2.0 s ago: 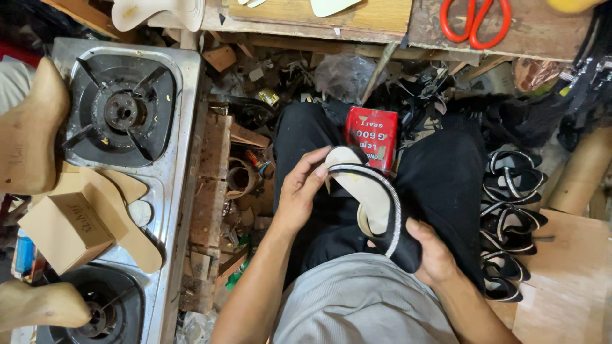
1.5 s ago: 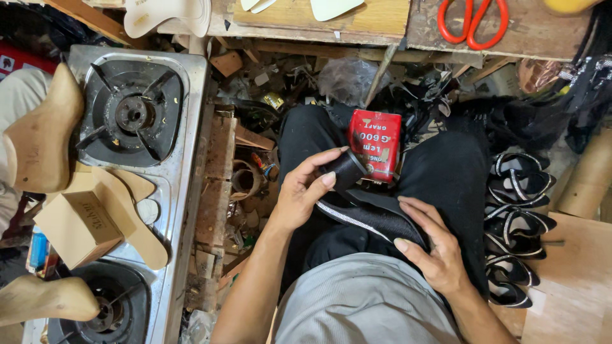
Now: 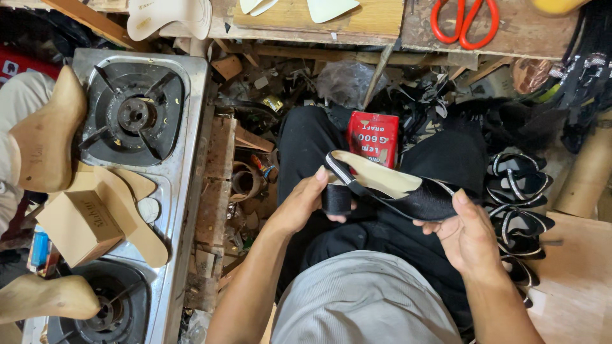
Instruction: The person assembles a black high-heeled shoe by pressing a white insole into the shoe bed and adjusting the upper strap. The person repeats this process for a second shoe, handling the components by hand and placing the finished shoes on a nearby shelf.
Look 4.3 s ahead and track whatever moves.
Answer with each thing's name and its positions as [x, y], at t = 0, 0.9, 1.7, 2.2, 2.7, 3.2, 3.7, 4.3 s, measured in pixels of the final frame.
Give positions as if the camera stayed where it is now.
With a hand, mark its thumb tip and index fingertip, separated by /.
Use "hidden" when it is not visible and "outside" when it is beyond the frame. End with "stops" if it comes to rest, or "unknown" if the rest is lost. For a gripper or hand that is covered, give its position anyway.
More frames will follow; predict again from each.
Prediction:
black high-heeled shoe with rhinestone strap: [394, 191] [408, 195] [404, 212] [400, 152] [351, 189] [336, 182] [346, 177] [374, 131]
left hand: [322, 168]/[351, 178] [339, 188]/[349, 172] [369, 225]/[364, 213] [380, 205]/[380, 185] [312, 171]/[348, 162] [292, 138]/[346, 135] [297, 133]/[339, 128] [330, 156]/[332, 151]
right hand: [461, 194]/[434, 190] [469, 209]/[447, 184] [445, 221]/[451, 185] [378, 239]/[407, 182] [376, 256]/[381, 216] [371, 255]/[384, 206] [376, 249]/[372, 217] [394, 209]/[398, 176]

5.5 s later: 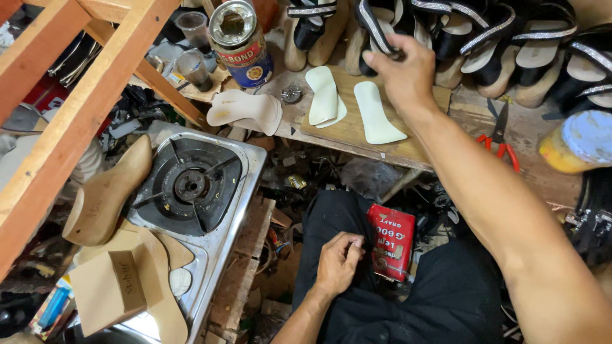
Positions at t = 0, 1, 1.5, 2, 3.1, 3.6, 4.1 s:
left hand: [357, 243]/[361, 243] [348, 255]/[352, 254] [362, 257]/[363, 254] [360, 263]/[362, 258] [335, 143]/[333, 128] [348, 112]/[343, 91] [335, 89]/[326, 72]
right hand: [365, 51]/[379, 35] outside outside outside [509, 276]/[508, 271] outside outside

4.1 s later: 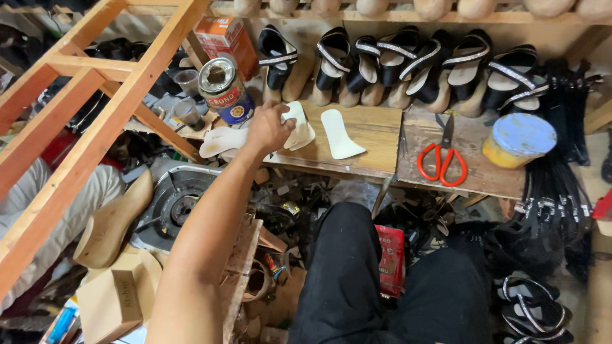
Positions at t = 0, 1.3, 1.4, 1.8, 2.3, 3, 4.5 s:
black high-heeled shoe with rhinestone strap: [277, 57] [275, 51] [273, 52] [270, 93] [396, 304] stops
white insole: [296, 122] [296, 122] [296, 122] [296, 122] [296, 122] [296, 122] [314, 112]
left hand: [300, 116]/[293, 104] [292, 74]/[280, 43] [289, 65]/[276, 38] [276, 139]/[263, 117] [352, 315]/[367, 300] [304, 167]/[300, 154] [311, 123]/[302, 122]
right hand: [580, 188]/[579, 185] [556, 213]/[556, 211] [547, 221]/[547, 218] [452, 292]/[453, 289] outside/[431, 338] [429, 343]/[428, 332] [438, 323]/[439, 311]

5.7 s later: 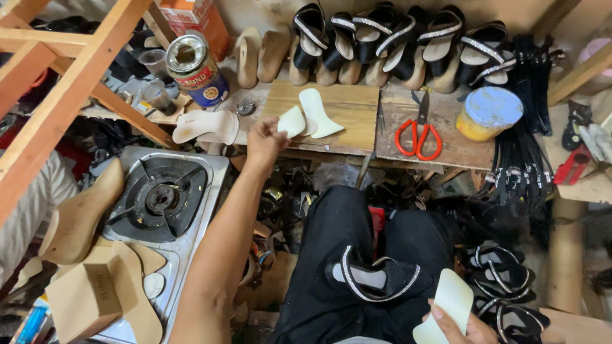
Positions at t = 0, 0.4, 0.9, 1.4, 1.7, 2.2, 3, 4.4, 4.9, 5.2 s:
black high-heeled shoe with rhinestone strap: [373, 277] [373, 277] [373, 277] [373, 277] [373, 277] [373, 277] [373, 279] [377, 283] stops
white insole: [447, 308] [442, 303] [441, 300] [416, 266] [381, 266] [396, 273] [408, 274] [399, 314] [388, 301] [388, 301]
white insole: [292, 122] [274, 53] [284, 117] [289, 125] stops
left hand: [287, 123]/[277, 108] [275, 73]/[273, 46] [295, 141]/[289, 125] [402, 287]/[392, 236] [382, 277]/[387, 249] [354, 260]/[356, 235] [351, 294]/[351, 259] [351, 237]/[372, 238] [357, 241]/[377, 241] [355, 241]/[375, 241]
right hand: [436, 308]/[432, 303] [429, 304]/[427, 298] [426, 306]/[426, 293] [419, 295]/[414, 273] [393, 288]/[387, 269] [392, 281]/[386, 271] [413, 288]/[418, 278] [405, 306]/[406, 298] [393, 288]/[395, 282] [392, 289]/[392, 283]

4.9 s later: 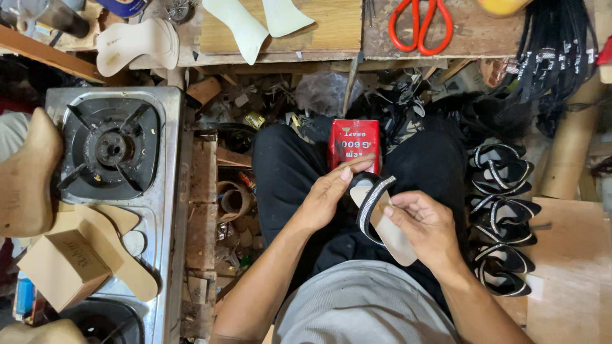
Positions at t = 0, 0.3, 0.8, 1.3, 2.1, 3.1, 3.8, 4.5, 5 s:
black high-heeled shoe with rhinestone strap: [378, 210] [376, 210] [377, 213] [377, 214] [375, 218] [361, 226] [355, 236] [354, 243] [353, 156]
white insole: [384, 223] [384, 223] [385, 222] [386, 223] [386, 228] [363, 233] [354, 241] [355, 247] [352, 173]
left hand: [347, 169]/[370, 165] [344, 170]/[368, 165] [347, 172]/[370, 167] [352, 182]/[368, 165] [360, 193]/[368, 172] [333, 202]/[343, 192] [323, 217]/[333, 209] [342, 236]/[334, 226] [348, 202]/[345, 196]
right hand: [389, 210]/[391, 204] [388, 211]/[388, 205] [389, 208]/[389, 202] [392, 209]/[390, 202] [390, 212]/[389, 207] [380, 238]/[381, 225] [377, 245]/[376, 238] [374, 241]/[373, 233] [388, 217]/[387, 198]

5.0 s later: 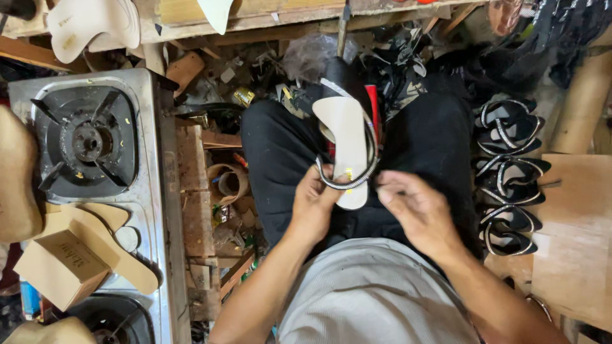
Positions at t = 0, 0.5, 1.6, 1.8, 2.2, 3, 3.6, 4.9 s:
black high-heeled shoe with rhinestone strap: [348, 129] [352, 132] [355, 163] [353, 162] [356, 171] [360, 176] [360, 177] [367, 180]
white insole: [348, 148] [361, 161] [360, 189] [359, 190] [363, 197] [364, 207] [367, 208] [371, 211]
left hand: [345, 179]/[342, 173] [363, 190]/[353, 185] [362, 185]/[363, 182] [361, 187]/[361, 187] [362, 191]/[360, 194] [358, 185]/[357, 182] [357, 181]/[357, 179] [362, 181]/[344, 169]
right hand: [388, 193]/[386, 172] [376, 199]/[373, 175] [385, 204]/[375, 186] [394, 198]/[386, 174] [376, 188]/[381, 164] [377, 189]/[375, 180] [372, 183]/[373, 178] [377, 175]/[380, 162]

